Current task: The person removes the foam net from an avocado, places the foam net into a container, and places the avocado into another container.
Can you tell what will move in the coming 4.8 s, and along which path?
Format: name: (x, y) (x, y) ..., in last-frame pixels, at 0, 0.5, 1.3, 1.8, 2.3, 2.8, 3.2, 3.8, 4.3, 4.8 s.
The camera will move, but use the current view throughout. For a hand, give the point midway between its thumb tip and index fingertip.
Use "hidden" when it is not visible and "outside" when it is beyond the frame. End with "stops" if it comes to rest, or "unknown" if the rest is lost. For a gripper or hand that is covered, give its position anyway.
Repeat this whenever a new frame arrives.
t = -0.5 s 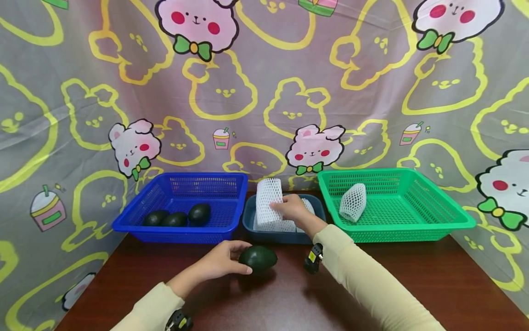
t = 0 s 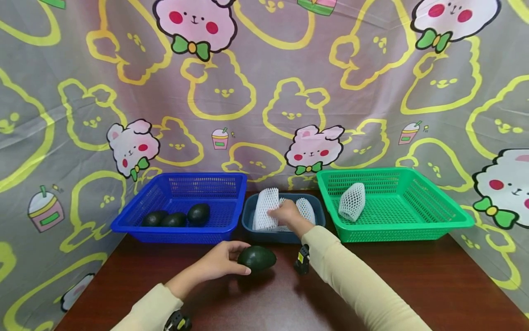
dark green avocado: (256, 259) (255, 258) (254, 256) (250, 245) (226, 213) (213, 207) (210, 213) (208, 221) (209, 223) hidden
left hand: (251, 260) (250, 260) (248, 258) (242, 247) (220, 216) (208, 209) (205, 214) (203, 223) (200, 226) unknown
right hand: (271, 213) (274, 217) (279, 209) (279, 207) (259, 212) (238, 226) (233, 225) stops

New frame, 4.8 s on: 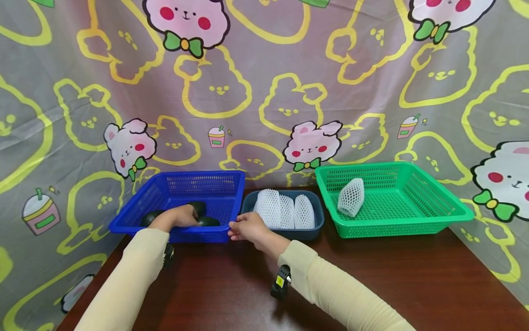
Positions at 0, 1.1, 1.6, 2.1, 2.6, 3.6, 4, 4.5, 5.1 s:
right hand: (230, 223) (269, 205) (310, 188) (345, 182) (356, 189) (354, 193) (352, 195) stops

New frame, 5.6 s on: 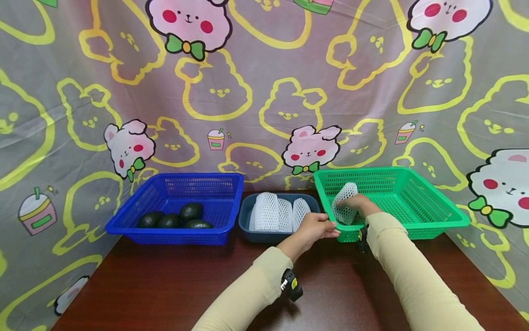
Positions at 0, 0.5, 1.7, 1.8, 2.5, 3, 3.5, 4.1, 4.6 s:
white foam net: (345, 202) (345, 201) (348, 190) (349, 189) (340, 194) (326, 216) (314, 239) (300, 258) (291, 264)
dark green avocado: hidden hidden hidden hidden (340, 192) (324, 214) (311, 238) (299, 258) (290, 265)
left hand: (338, 225) (338, 225) (334, 221) (333, 222) (314, 229) (290, 235) (275, 245) (264, 250) (263, 257)
right hand: (347, 205) (345, 203) (346, 190) (347, 190) (342, 193) (326, 213) (312, 241) (302, 259) (294, 266)

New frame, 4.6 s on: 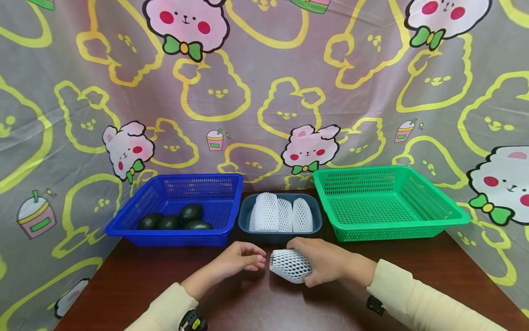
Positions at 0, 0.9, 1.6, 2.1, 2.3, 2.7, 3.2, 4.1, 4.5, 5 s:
dark green avocado: (290, 265) (289, 266) (291, 265) (291, 265) (291, 265) (290, 265) (284, 265) (274, 264) stops
left hand: (263, 258) (267, 260) (269, 261) (276, 261) (277, 265) (277, 269) (273, 266) (268, 263) unknown

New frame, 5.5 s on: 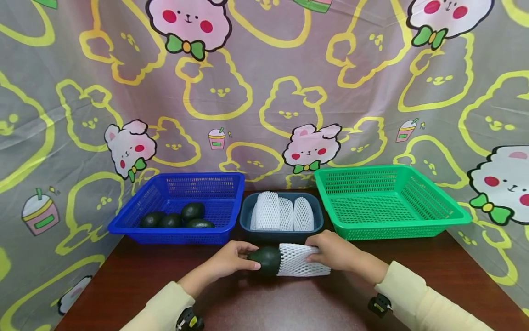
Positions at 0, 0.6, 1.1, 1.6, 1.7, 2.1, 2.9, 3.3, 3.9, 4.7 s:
white foam net: (303, 259) (306, 244) (300, 219) (294, 201) (294, 201) (292, 204) (292, 210) stops
dark green avocado: (266, 260) (260, 259) (260, 259) (259, 259) (259, 259) (259, 259) (259, 258) (258, 258) (257, 257) (251, 250)
left hand: (260, 260) (253, 258) (253, 258) (253, 258) (253, 258) (253, 258) (252, 258) (251, 257) (250, 256) (244, 249)
right hand: (304, 260) (311, 244) (306, 219) (300, 203) (299, 202) (298, 209) (298, 214) (300, 210) (300, 205) (286, 207)

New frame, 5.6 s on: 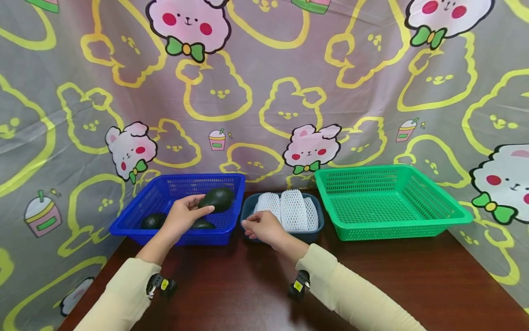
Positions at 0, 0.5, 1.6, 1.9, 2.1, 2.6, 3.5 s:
dark green avocado: (217, 200) (210, 195) (220, 209) (220, 211) (219, 211) (218, 211) (213, 211)
left hand: (209, 201) (204, 195) (215, 207) (216, 211) (215, 212) (212, 210) (210, 207)
right hand: (243, 223) (234, 226) stops

